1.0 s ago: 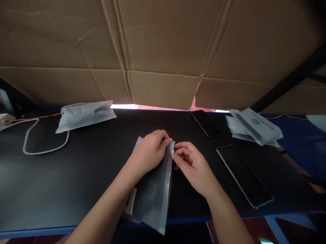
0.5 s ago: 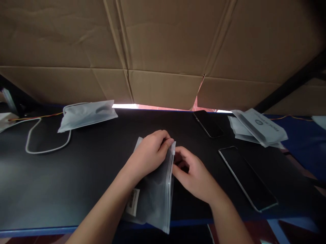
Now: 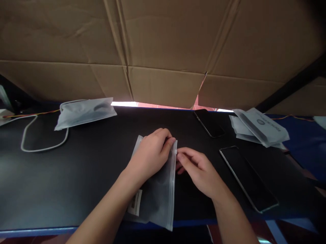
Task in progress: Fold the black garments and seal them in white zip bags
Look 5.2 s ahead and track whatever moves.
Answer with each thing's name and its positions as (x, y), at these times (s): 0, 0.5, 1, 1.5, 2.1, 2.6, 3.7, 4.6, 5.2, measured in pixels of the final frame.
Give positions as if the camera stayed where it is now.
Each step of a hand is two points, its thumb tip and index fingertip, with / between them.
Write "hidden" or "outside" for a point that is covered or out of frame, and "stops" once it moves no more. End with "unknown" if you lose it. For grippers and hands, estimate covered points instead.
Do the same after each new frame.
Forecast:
frosted white zip bag with barcode label: (155, 186) (148, 177) (140, 169) (81, 177) (81, 177) (112, 164) (154, 162) (153, 176) (157, 172)
black garment: (154, 188) (146, 183) (142, 169) (88, 176) (88, 176) (112, 166) (156, 163) (155, 175) (158, 173)
left hand: (171, 138)/(170, 146) (161, 127)/(161, 134) (143, 181)/(148, 154) (156, 181)/(161, 156) (166, 185)/(172, 161) (117, 165)/(113, 145) (155, 197)/(170, 198) (152, 219)/(166, 219) (167, 195)/(165, 159)
right hand: (173, 154)/(172, 160) (158, 218)/(168, 231) (184, 179)/(182, 159) (185, 178)/(182, 159) (185, 178)/(183, 159) (185, 177)/(183, 160) (174, 204)/(167, 205) (183, 152)/(180, 156) (178, 185)/(165, 168)

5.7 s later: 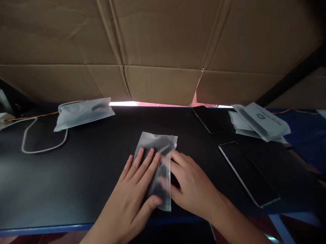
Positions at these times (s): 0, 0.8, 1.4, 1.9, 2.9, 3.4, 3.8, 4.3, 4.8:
frosted white zip bag with barcode label: (154, 169) (155, 180) (133, 172) (79, 161) stops
black garment: (158, 171) (180, 187) (184, 179) (193, 175) (169, 173) (160, 177) (154, 181) (167, 174) (162, 171)
left hand: (163, 198)/(161, 158) (128, 170)/(129, 150) (133, 176)/(133, 151) (122, 176)/(124, 148) (139, 169)/(139, 152) (135, 173)/(138, 152) unknown
right hand: (163, 178)/(159, 166) (207, 177)/(195, 180) (209, 166)/(200, 169) (214, 178)/(205, 154) (210, 176)/(202, 161) (190, 183)/(182, 166) (219, 179)/(203, 165) (219, 137)/(217, 132) (197, 180)/(189, 166)

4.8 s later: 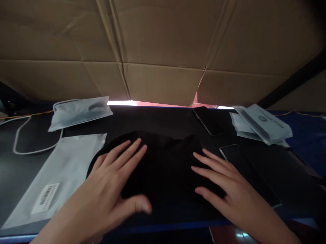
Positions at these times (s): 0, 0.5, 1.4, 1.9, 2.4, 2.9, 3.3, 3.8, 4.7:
black garment: (160, 176) (161, 178) (167, 183) (162, 183) (157, 175) (146, 174) (144, 174) (167, 173) (181, 179)
left hand: (151, 207)/(148, 151) (154, 206)/(160, 180) (143, 134)/(144, 134) unknown
right hand: (196, 185)/(189, 169) (216, 196)/(202, 184) (193, 139)/(186, 136) (208, 209)/(198, 184) (210, 180)/(209, 169) (180, 178)/(176, 156) (188, 173)/(184, 157) (190, 174)/(184, 160) (204, 174)/(207, 150)

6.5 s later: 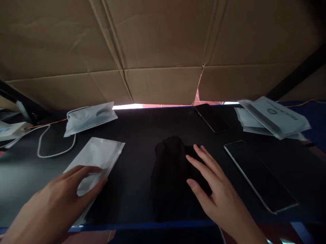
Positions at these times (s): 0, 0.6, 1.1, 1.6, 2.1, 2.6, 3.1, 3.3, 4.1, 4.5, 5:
frosted white zip bag with barcode label: hidden (130, 156) (135, 163) (134, 167) (136, 163) (143, 169) (130, 158) (129, 163) (129, 175) (136, 174) (129, 192)
black garment: (176, 176) (172, 187) (172, 187) (172, 187) (172, 187) (172, 187) (177, 197) (179, 206) (169, 181) (174, 173) (161, 177)
right hand: (189, 180)/(186, 158) (156, 185)/(141, 171) (170, 159)/(158, 156) (175, 154)/(166, 158) (158, 174)/(151, 175) (162, 190)/(158, 197) (179, 230)/(164, 201) (201, 208)/(177, 197) (162, 184)/(146, 175) (159, 175)/(153, 173) (152, 203)/(146, 209)

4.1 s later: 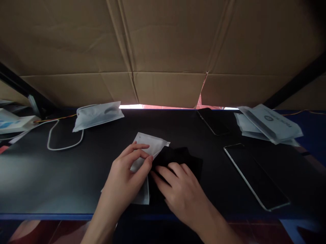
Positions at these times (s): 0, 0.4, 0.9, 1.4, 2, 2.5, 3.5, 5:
frosted white zip bag with barcode label: (140, 166) (147, 165) (140, 181) (144, 181) (138, 177) (142, 179) (153, 192) hidden
black garment: (176, 173) (179, 167) (168, 169) (156, 179) (144, 179) (146, 181) (153, 190) hidden
left hand: (151, 156)/(151, 165) (156, 170)/(162, 160) (151, 174)/(157, 150) (160, 186)/(157, 148) (157, 189)/(158, 151) (161, 203)/(166, 156) (166, 145)/(165, 147) unknown
right hand: (166, 178)/(152, 169) (164, 171)/(158, 168) (158, 195)/(151, 200) (158, 190)/(152, 186) (161, 195)/(153, 174) (144, 182)/(137, 164) (169, 146)/(169, 152) (186, 172)/(183, 159)

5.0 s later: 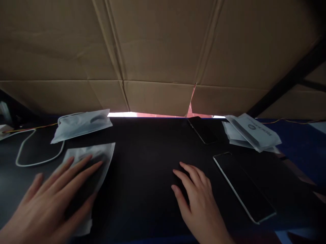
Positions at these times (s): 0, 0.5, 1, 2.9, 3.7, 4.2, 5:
frosted white zip bag with barcode label: hidden (64, 198) hidden (153, 197) (148, 191) (135, 186) (73, 189)
black garment: hidden (74, 194) hidden (154, 193) (151, 190) (166, 188) (173, 171)
right hand: (175, 186)/(173, 171) (172, 186)/(172, 165) (173, 185)/(174, 164) (186, 173)/(181, 168) (180, 187)/(170, 173) (169, 190)/(165, 189) (192, 180)/(190, 173)

